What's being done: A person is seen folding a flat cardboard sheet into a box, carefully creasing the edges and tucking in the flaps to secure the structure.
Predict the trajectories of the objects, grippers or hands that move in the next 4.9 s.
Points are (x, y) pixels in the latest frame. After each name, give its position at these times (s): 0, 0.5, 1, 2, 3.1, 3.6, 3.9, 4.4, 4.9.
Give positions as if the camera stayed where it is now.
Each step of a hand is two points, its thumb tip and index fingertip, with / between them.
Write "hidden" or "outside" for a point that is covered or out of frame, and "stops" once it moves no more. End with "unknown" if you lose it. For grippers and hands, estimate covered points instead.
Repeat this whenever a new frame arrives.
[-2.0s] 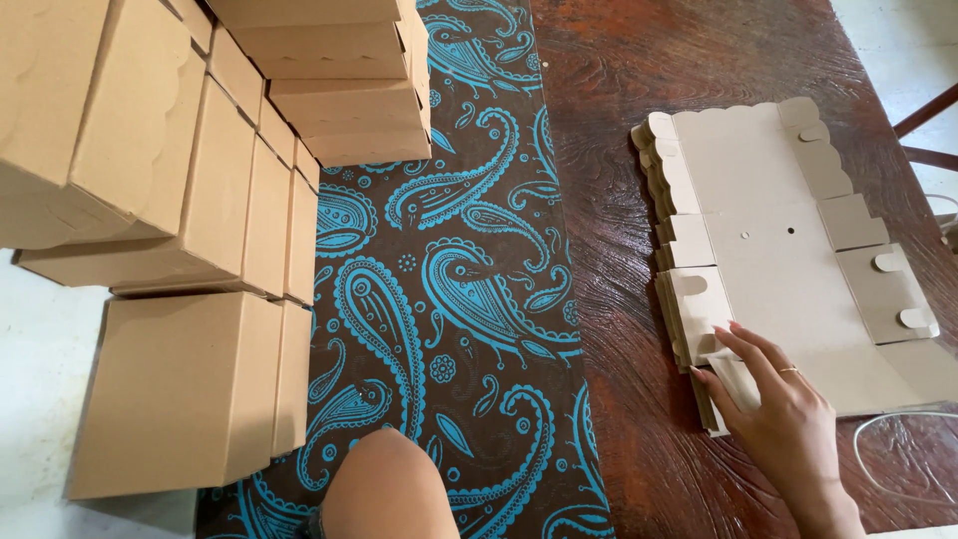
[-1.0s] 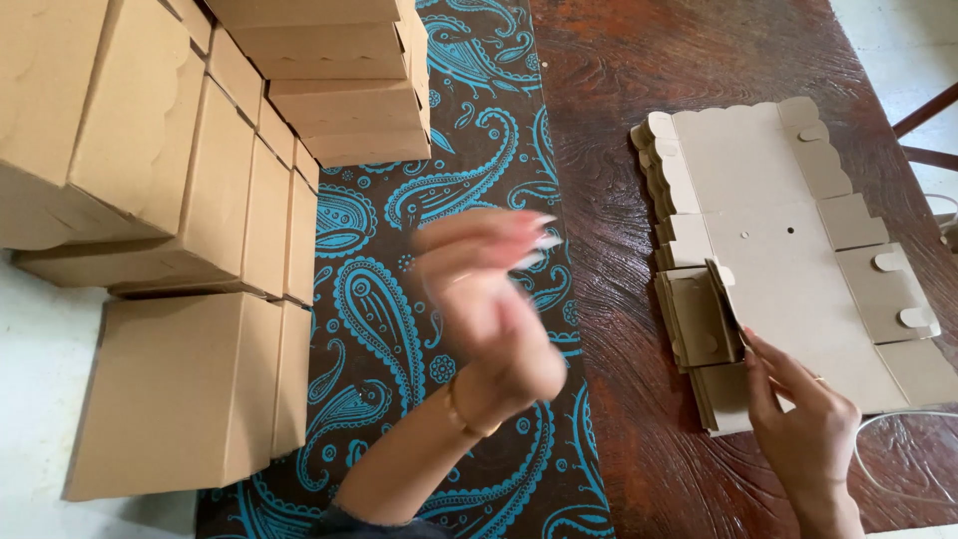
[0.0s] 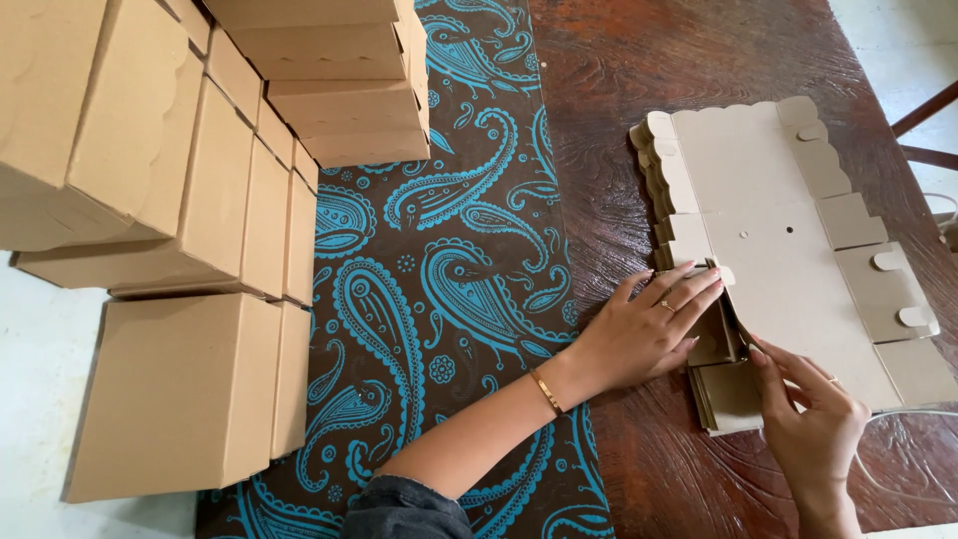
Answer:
flat die-cut cardboard box sheet: (775, 258) (774, 258) (774, 257) (773, 258) (773, 259) (755, 241) (740, 226) (709, 196) (540, 221)
left hand: (695, 341)/(721, 284) (679, 322)/(703, 294) (682, 367)/(728, 331) (682, 365)/(689, 347) (680, 368)/(690, 347) (674, 365)/(674, 350) (685, 325)/(688, 301) (565, 195)/(560, 126) (545, 402)/(545, 305)
right hand: (760, 357)/(761, 341) (738, 363)/(739, 345) (764, 371)/(760, 342) (899, 320)/(947, 342) (861, 325)/(884, 300) unknown

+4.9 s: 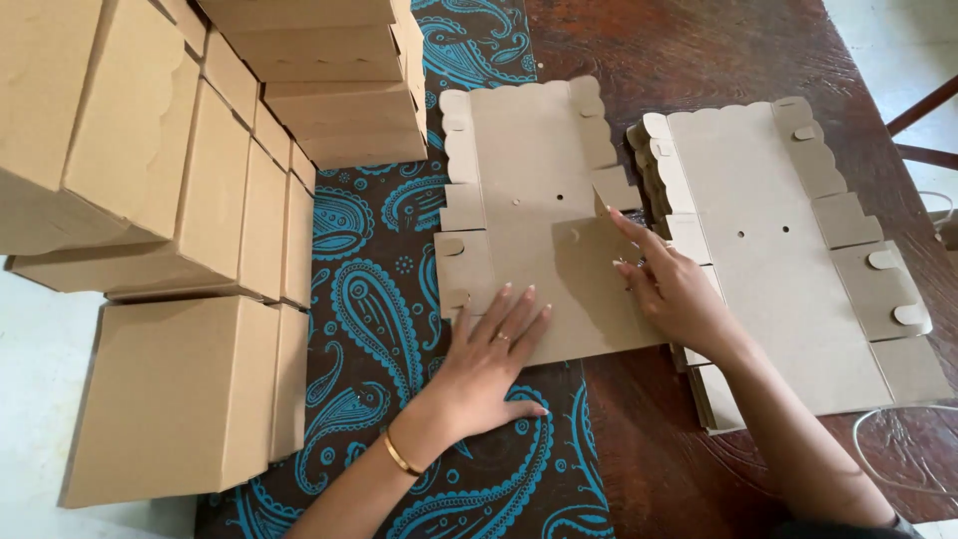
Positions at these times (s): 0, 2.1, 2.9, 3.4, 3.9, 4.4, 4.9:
left hand: (546, 402)/(546, 305) (483, 349)/(508, 316) (476, 350)/(500, 323) (479, 352)/(502, 326) (477, 365)/(502, 319) (483, 358)/(499, 330) (485, 351)/(499, 327)

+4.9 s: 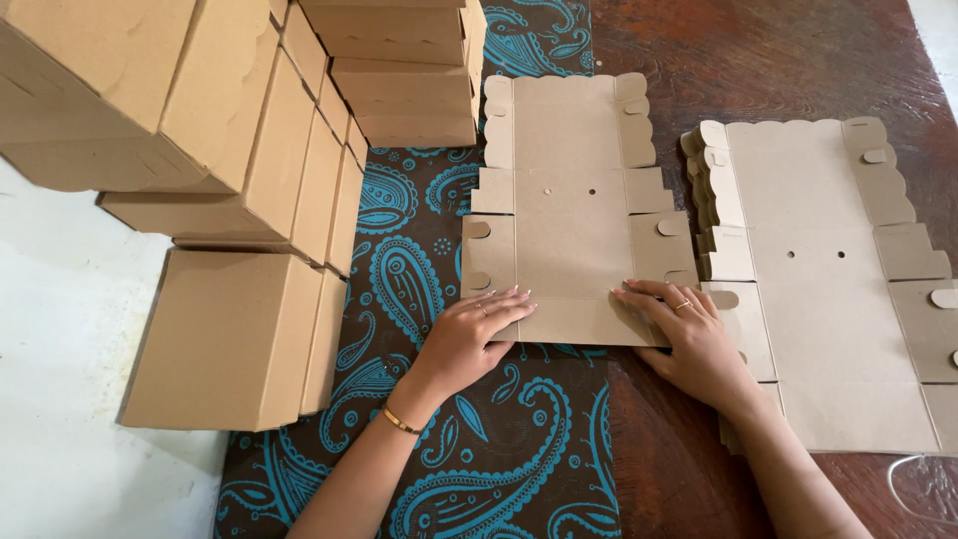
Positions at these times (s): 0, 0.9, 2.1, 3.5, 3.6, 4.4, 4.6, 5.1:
left hand: (516, 334)/(533, 311) (516, 333)/(532, 314) (499, 315)/(546, 303) (536, 341)/(485, 240) (535, 343)/(493, 241) (548, 361)/(548, 295) stops
right hand: (637, 349)/(618, 296) (644, 348)/(619, 297) (658, 309)/(668, 271) (619, 335)/(664, 253) (612, 342)/(637, 262) (590, 373)/(591, 297) stops

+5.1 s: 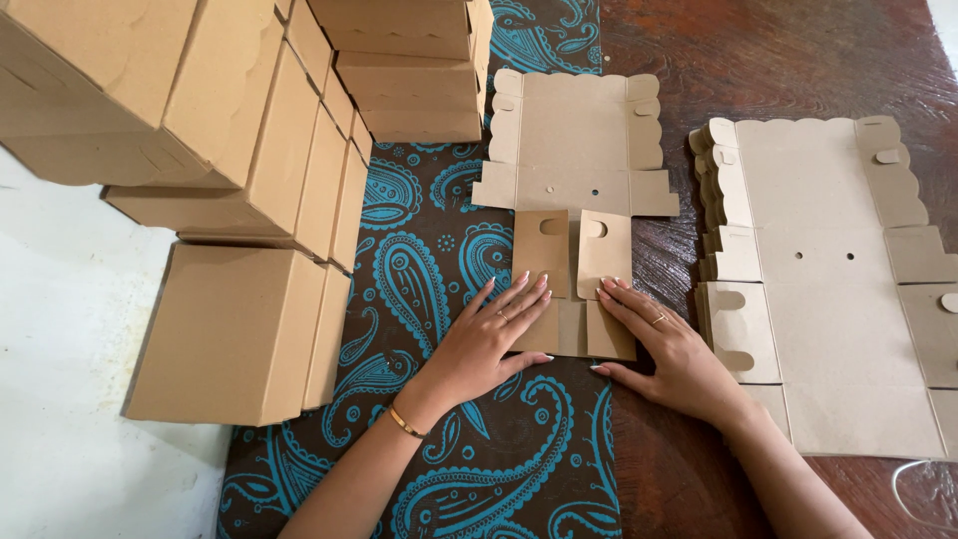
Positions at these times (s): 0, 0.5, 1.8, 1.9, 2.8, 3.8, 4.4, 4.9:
flat die-cut cardboard box sheet: (572, 211) (572, 211) (565, 240) (565, 240) (566, 237) (561, 284) (560, 279) (598, 295)
left hand: (550, 359)/(553, 297) (550, 349)/(552, 279) (495, 304)/(478, 298) (494, 309)/(493, 291) (494, 325)/(508, 299) (494, 306)/(500, 281) (453, 274)/(496, 269) (496, 318)/(480, 276)
right hand: (595, 371)/(596, 301) (599, 363)/(616, 286) (662, 317)/(661, 293) (654, 326)/(646, 307) (650, 337)/(646, 304) (638, 348)/(636, 296) (674, 338)/(657, 294) (716, 294)/(721, 323)

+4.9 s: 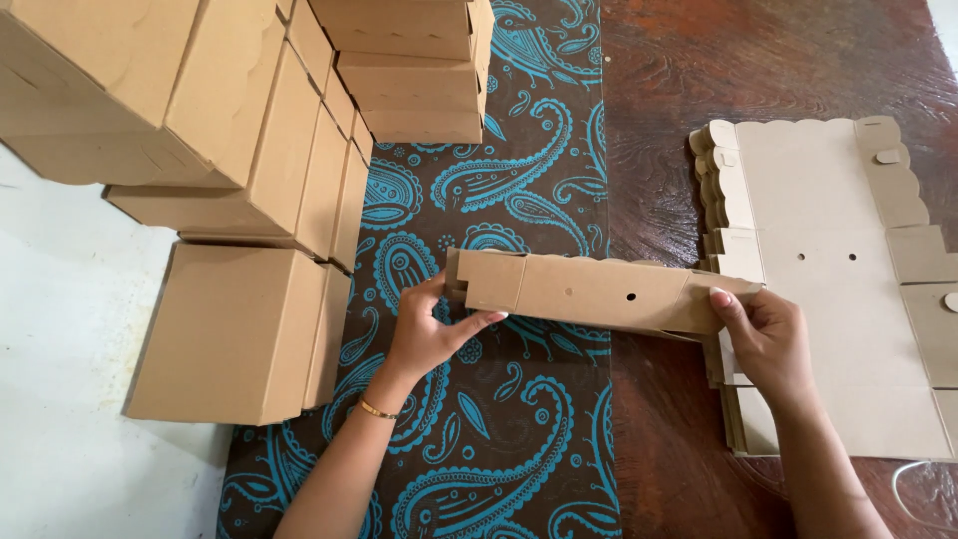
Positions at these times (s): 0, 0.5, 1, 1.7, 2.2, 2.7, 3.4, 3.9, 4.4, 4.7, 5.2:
flat die-cut cardboard box sheet: (599, 295) (586, 269) (562, 287) (561, 293) (560, 295) (599, 311) (576, 269) (576, 239) (570, 203) stops
left hand: (497, 318)/(482, 275) (488, 297)/(465, 285) (496, 294)/(451, 236) (520, 372)/(530, 287) (493, 337)/(511, 312) (499, 311)/(480, 304) (530, 383)/(525, 315) (517, 331)/(516, 326) (491, 306)/(513, 311) (499, 315)/(520, 293) (519, 332)/(526, 306)
right hand: (717, 294)/(722, 323) (686, 320)/(702, 271) (654, 317)/(687, 253) (651, 371)/(642, 286) (656, 336)/(640, 316) (711, 297)/(710, 346) (637, 354)/(643, 296) (639, 338)/(642, 323) (679, 318)/(654, 287) (653, 317)/(659, 280) (624, 340)/(620, 315)

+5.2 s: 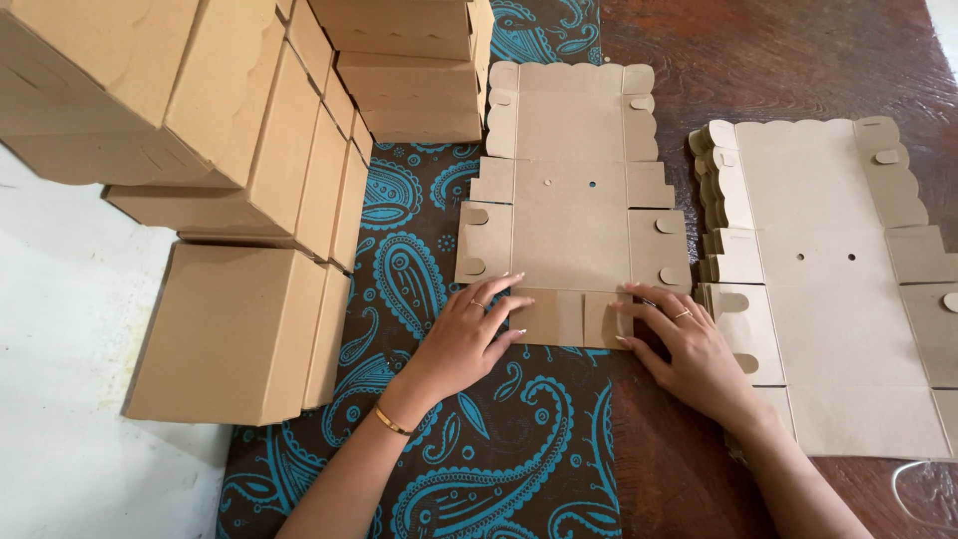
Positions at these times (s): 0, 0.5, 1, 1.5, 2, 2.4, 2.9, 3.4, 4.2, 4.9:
flat die-cut cardboard box sheet: (570, 205) (567, 229) (566, 256) (566, 258) (565, 258) (565, 261) (563, 295) (565, 298) (565, 299) (574, 348)
left hand: (519, 333)/(525, 307) (526, 342)/(524, 318) (534, 364)/(508, 288) (533, 363)/(499, 258) (523, 365)/(528, 271) (530, 349)/(527, 328) (539, 400)/(527, 378) (546, 414)/(535, 294) (554, 375)/(541, 276) (548, 385)/(546, 358)
right hand: (624, 341)/(619, 315) (623, 344)/(623, 325) (623, 355)/(662, 286) (629, 352)/(686, 265) (610, 366)/(622, 286) (613, 365)/(611, 333) (609, 408)/(626, 402) (605, 379)/(620, 308) (597, 372)/(634, 267) (608, 359)/(619, 357)

